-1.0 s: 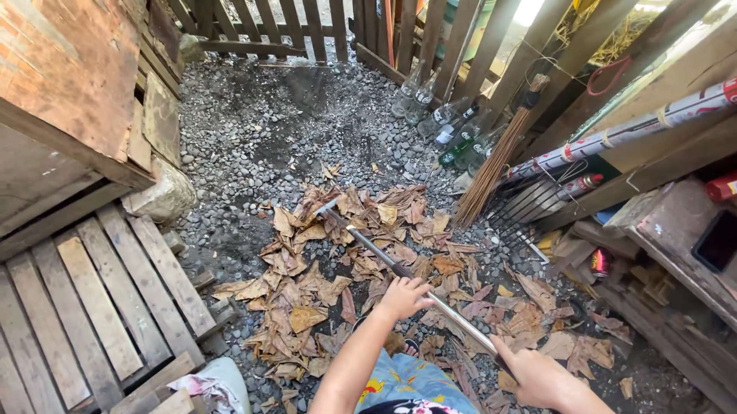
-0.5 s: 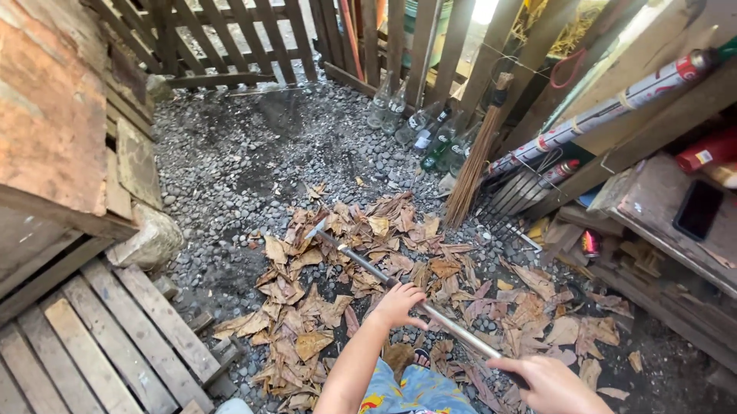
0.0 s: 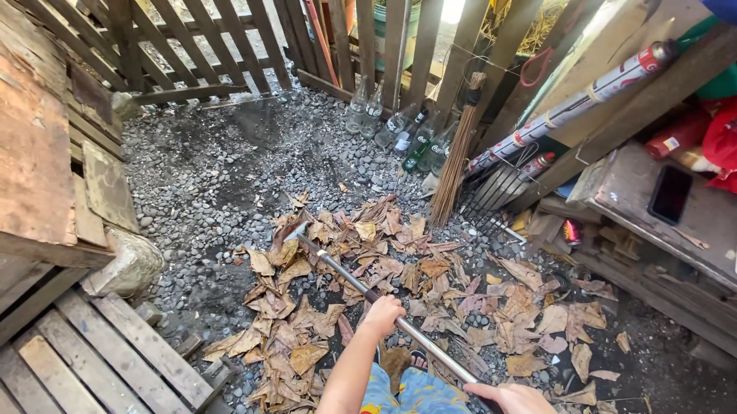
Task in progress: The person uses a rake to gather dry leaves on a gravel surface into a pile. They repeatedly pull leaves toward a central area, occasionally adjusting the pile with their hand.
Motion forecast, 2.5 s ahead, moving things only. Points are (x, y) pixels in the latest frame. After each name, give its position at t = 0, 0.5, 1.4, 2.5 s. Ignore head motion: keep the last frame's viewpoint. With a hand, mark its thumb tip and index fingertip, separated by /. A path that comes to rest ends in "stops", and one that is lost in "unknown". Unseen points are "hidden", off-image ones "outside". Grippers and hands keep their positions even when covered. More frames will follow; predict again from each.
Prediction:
metal-handled rake: (391, 314) (367, 280) (417, 307) (435, 315)
left hand: (396, 321)/(401, 320) (377, 298)/(380, 281) (422, 316)/(427, 318) (433, 318)/(442, 316)
right hand: outside/(463, 384) (434, 361)/(415, 331) outside/(490, 378) unknown

